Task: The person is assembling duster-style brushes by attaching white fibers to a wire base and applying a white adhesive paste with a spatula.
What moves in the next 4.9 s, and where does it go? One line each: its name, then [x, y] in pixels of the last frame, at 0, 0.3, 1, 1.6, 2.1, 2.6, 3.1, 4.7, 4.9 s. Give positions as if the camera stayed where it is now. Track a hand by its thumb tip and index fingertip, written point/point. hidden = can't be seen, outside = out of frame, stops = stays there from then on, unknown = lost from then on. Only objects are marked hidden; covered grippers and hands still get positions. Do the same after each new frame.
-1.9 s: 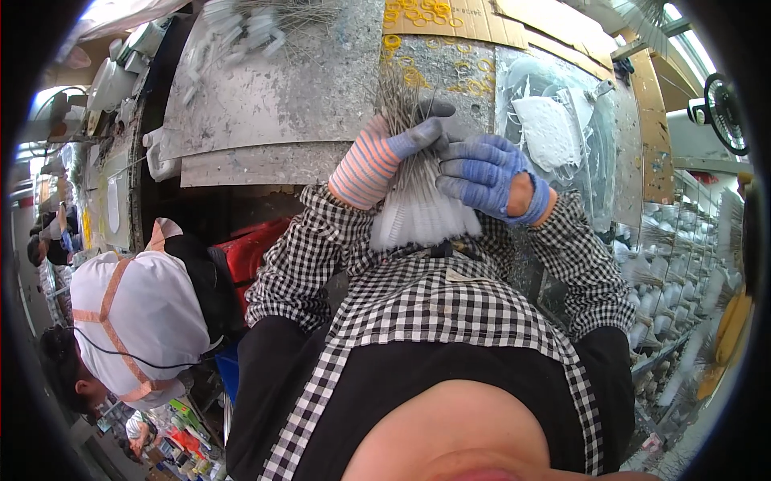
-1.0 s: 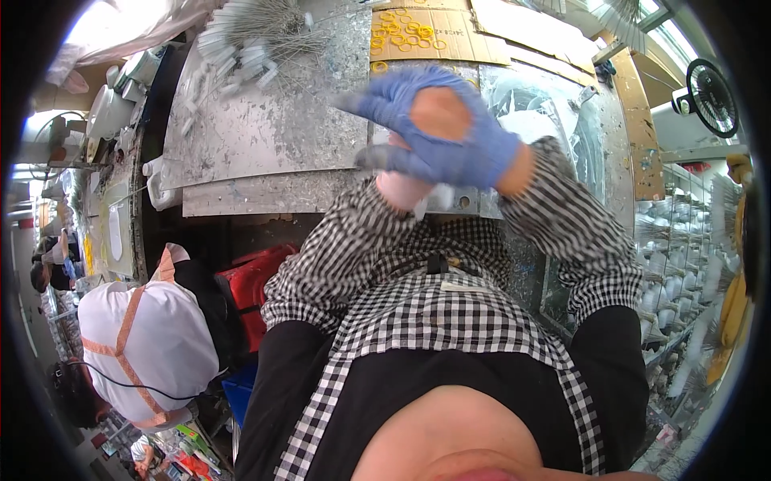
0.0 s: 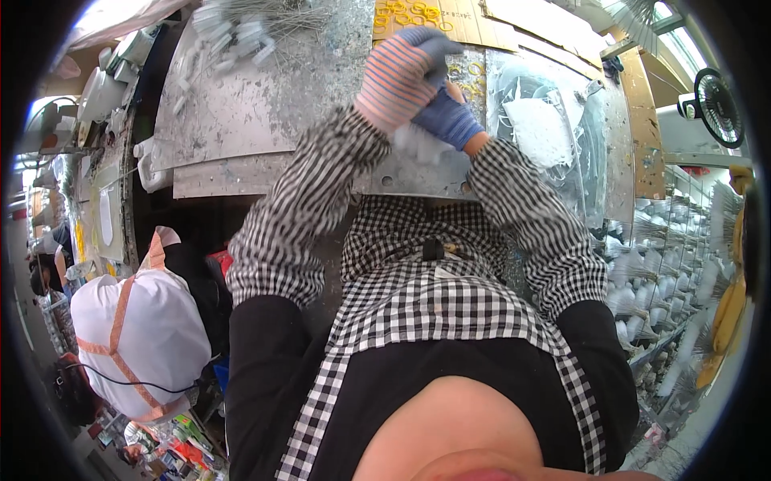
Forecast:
bundle of white-bristled wire brushes: [424, 111] [432, 121] [434, 134] [437, 164] [430, 141] [420, 139] [524, 123] [542, 125] [542, 125]
left hand: [440, 56]/[461, 51] [461, 90]/[484, 81] [467, 109]/[485, 100] [453, 145]/[483, 141] [455, 114]/[475, 97] [425, 114]/[465, 84] [561, 100]/[584, 92] [594, 107]/[612, 103] [593, 109]/[611, 104]
right hand: [393, 107]/[405, 99] [410, 129]/[414, 109] [412, 126]/[413, 110] [403, 145]/[409, 118] [406, 137]/[413, 113] [385, 149]/[388, 132] [494, 113]/[496, 107] [523, 98]/[527, 80] [521, 96]/[525, 76]

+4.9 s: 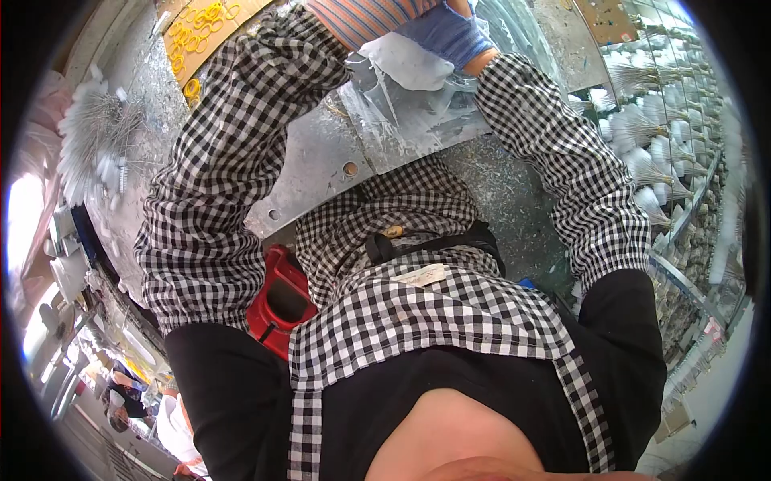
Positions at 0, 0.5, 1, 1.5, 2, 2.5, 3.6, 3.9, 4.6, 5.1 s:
bundle of white-bristled wire brushes: [413, 29] [415, 26] [411, 1] [171, 148] [150, 183] [169, 156] [234, 106] [243, 116] [274, 136] [245, 148]
yellow rubber band: hidden hidden hidden hidden hidden [161, 102] [156, 108] [183, 66] hidden hidden
left hand: outside outside outside [219, 130]/[225, 104] [183, 168]/[185, 150] [164, 104]/[167, 93] [271, 76]/[274, 44] [233, 89]/[244, 66] [277, 155]/[292, 138] [253, 174]/[273, 157]
right hand: [376, 6]/outside [382, 6]/outside [384, 3]/outside [267, 85]/[255, 60] [225, 99]/[226, 91] [174, 59]/[168, 91] [177, 109]/[141, 87] [135, 130]/[87, 85] [426, 112]/[417, 101] [408, 125]/[399, 112]

